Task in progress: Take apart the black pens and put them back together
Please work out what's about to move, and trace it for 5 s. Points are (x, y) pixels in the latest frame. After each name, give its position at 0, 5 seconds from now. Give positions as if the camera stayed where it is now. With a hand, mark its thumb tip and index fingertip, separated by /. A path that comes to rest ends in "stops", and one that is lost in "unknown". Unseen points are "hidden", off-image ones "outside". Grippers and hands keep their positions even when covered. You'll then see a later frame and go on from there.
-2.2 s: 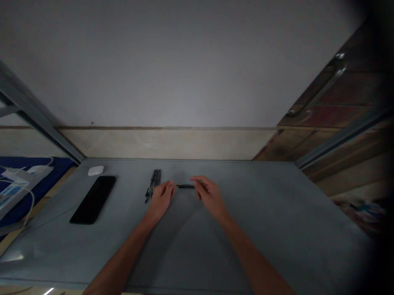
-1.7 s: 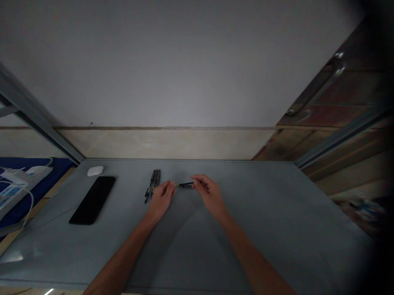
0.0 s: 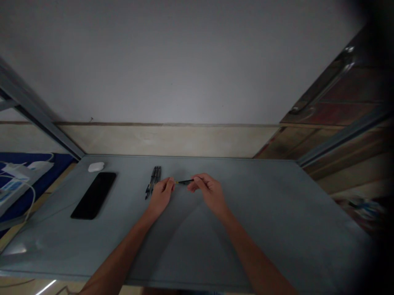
right hand: (196, 176)/(192, 179) (193, 177)/(194, 193)

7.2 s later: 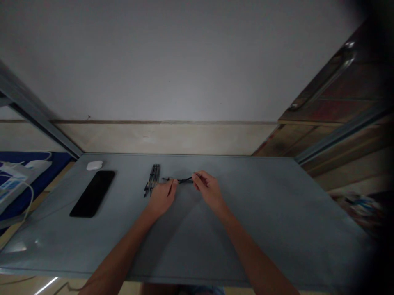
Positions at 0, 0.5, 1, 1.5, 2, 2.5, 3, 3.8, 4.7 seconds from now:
translucent pen barrel with black clip: hidden hidden (200, 177) (199, 173) (196, 175) (194, 178) (192, 182) (194, 185) (194, 188)
left hand: (177, 182)/(176, 190) (182, 186)/(182, 189) (182, 186)/(182, 188) (180, 185)/(182, 184) (180, 185)/(182, 184) (181, 185)/(182, 184) (182, 187)/(183, 187) stops
right hand: (192, 175)/(192, 181) (193, 175)/(189, 179) (201, 177)/(200, 177) (201, 169)/(198, 171) (199, 170)/(197, 174) (194, 173)/(192, 175) (185, 182)/(183, 182) (185, 182)/(187, 187) (185, 184)/(188, 193)

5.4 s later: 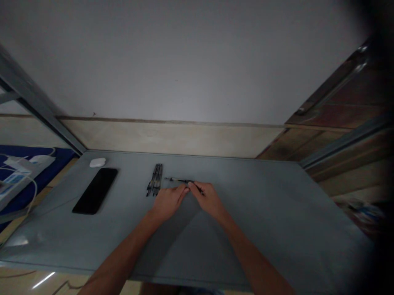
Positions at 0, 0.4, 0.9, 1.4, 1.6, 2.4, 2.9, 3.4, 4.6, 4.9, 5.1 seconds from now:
black pen: (191, 184) (190, 187) (191, 187) (190, 187) (186, 184) (186, 180) (197, 183) (201, 189) (202, 192) (201, 195) (200, 196)
left hand: (187, 190)/(185, 191) (190, 193)/(187, 192) (190, 193)/(188, 192) (188, 193)/(183, 192) (185, 187)/(183, 189) (177, 175)/(174, 184) (192, 191)/(187, 203) (194, 196)/(188, 205) (189, 200)/(187, 206) (189, 203)/(186, 207) (189, 203)/(186, 207)
right hand: (189, 184)/(195, 196) (188, 187)/(193, 196) (189, 185)/(196, 197) (188, 183)/(194, 197) (189, 182)/(190, 194) (196, 176)/(193, 178) (204, 172)/(199, 175) (210, 170)/(203, 178) (213, 172)/(213, 188) (209, 173)/(210, 189) (208, 175)/(209, 190)

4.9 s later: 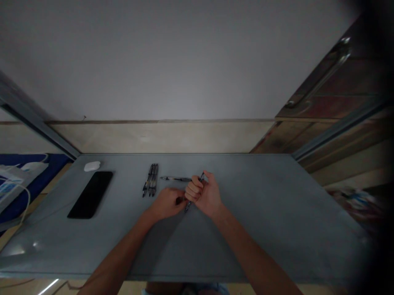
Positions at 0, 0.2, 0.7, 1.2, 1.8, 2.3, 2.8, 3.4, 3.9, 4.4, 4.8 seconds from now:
black pen: (195, 192) (194, 193) (200, 186) (198, 187) (199, 186) (199, 186) (202, 185) stops
left hand: (185, 201)/(182, 205) (185, 201)/(182, 205) (187, 189)/(187, 202) (182, 181)/(188, 196) (180, 181)/(188, 196) (175, 177)/(188, 200) (174, 176)/(188, 199) (174, 176)/(188, 197) (174, 177)/(190, 197) (175, 177)/(190, 198) (177, 179)/(193, 201)
right hand: (203, 170)/(204, 186) (201, 171)/(203, 186) (210, 167)/(210, 182) (209, 168)/(209, 182) (210, 169)/(211, 182) (210, 169)/(211, 182) (213, 169)/(213, 181) stops

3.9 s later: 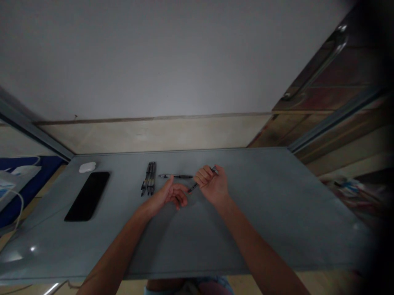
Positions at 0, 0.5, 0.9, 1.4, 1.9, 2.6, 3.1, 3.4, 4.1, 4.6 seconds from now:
black pen: (202, 180) (198, 181) (203, 182) (203, 185) (203, 186) (198, 178) (177, 167) (163, 174) (131, 169) (139, 171)
left hand: (172, 175)/(189, 194) (173, 175)/(189, 195) (175, 177)/(192, 198) (178, 178)/(192, 199) (181, 181)/(191, 201) (192, 198)/(188, 205) (163, 169)/(167, 176) (156, 165)/(161, 165) (135, 166)/(135, 166) (143, 169)/(140, 170)
right hand: (214, 163)/(213, 175) (212, 163)/(212, 176) (213, 163)/(213, 176) (211, 164)/(211, 178) (209, 165)/(209, 179) (208, 162)/(205, 175) (199, 167)/(192, 178) (180, 184)/(178, 188) (182, 180)/(183, 183) (186, 177)/(183, 173)

